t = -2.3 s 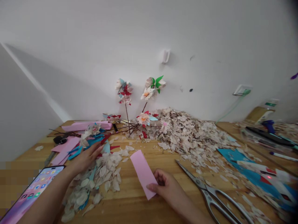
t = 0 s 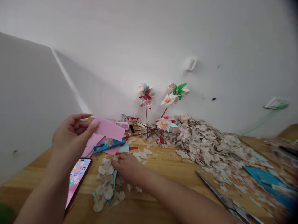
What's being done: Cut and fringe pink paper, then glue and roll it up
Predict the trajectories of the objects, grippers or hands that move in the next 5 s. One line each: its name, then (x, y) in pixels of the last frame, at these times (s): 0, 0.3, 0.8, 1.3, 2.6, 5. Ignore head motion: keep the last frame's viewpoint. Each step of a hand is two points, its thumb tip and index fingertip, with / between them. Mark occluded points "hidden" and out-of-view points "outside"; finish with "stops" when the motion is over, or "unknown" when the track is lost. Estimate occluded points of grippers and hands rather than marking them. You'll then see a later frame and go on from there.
small light blue paper offcut: (115, 177) (118, 167) (124, 150) hidden hidden hidden
small pile of white paper petals: (112, 182) (117, 179) (117, 179) (117, 179) (118, 176) (123, 176)
left hand: (99, 123)/(92, 115) (98, 123)/(90, 115) (96, 122)/(87, 114) (96, 122)/(88, 114) (101, 124)/(96, 120) (102, 124)/(97, 119)
right hand: (119, 170)/(114, 167) (123, 161)/(121, 160) (127, 155)/(127, 154) (185, 206)/(179, 197) (133, 186)/(128, 185) outside

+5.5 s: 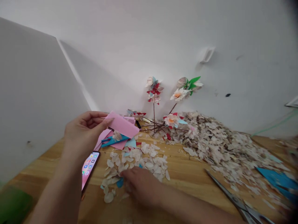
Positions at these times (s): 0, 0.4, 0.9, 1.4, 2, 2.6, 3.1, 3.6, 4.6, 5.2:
pointed blue paper scrap: (120, 183) (126, 175) (132, 166) (157, 141) hidden hidden hidden hidden hidden hidden
small blue paper scrap: (141, 166) (141, 166) (141, 166) (141, 166) (141, 166) (140, 169) (138, 161) (161, 124) hidden hidden
small pile of white paper petals: (135, 164) (133, 163) (132, 169) (132, 169) (132, 169) (132, 169) (132, 169) (132, 169) (127, 173) (133, 178)
right hand: (132, 186)/(123, 179) (123, 188)/(118, 183) (139, 168)/(140, 162) (162, 137)/(160, 138) (163, 134)/(163, 134) (140, 176)/(140, 173) (142, 158)/(139, 159) (165, 124)/(164, 124) (137, 183)/(133, 175) (126, 154)/(126, 150)

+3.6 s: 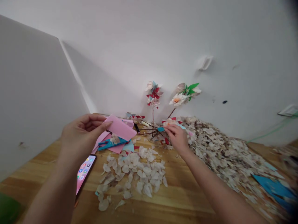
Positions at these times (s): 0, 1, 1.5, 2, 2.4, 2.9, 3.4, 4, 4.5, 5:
large light blue paper offcut: (129, 147) (129, 147) (130, 145) (129, 145) (125, 147) (133, 151) (147, 153) (151, 165) (214, 219) hidden
small pile of white paper petals: (132, 175) (125, 180) (131, 183) stops
right hand: (164, 129)/(163, 128) (134, 189)/(130, 181) (124, 158)/(124, 154) (124, 162)/(123, 157) (122, 152)/(122, 148) (141, 143)/(142, 139) (155, 130)/(156, 126) (160, 146)/(163, 146) (205, 200)/(207, 198) unknown

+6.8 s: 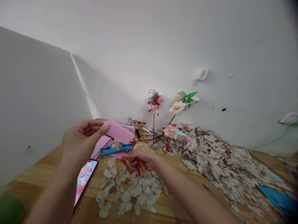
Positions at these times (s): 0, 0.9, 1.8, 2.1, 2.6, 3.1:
folded pink paper strip: (118, 131) (118, 132) (125, 134) (125, 135) (124, 134) (122, 133)
red paper offcut: (136, 164) (125, 156) hidden hidden hidden hidden
left hand: (110, 126)/(105, 124) (110, 126)/(104, 124) (119, 129)/(115, 126) (118, 129)/(114, 126) (117, 128)/(112, 125) (115, 127)/(110, 125)
right hand: (123, 155)/(129, 160) (121, 159)/(123, 156) (196, 196)/(196, 197) (156, 179)/(152, 178) (137, 176)/(137, 175) (136, 180)/(133, 181)

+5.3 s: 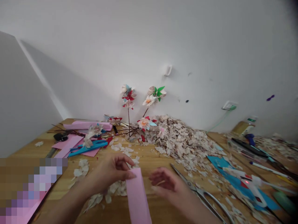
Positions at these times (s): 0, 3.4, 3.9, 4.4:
folded pink paper strip: (138, 197) hidden hidden (135, 191)
metal scissors: (200, 194) hidden hidden (175, 173)

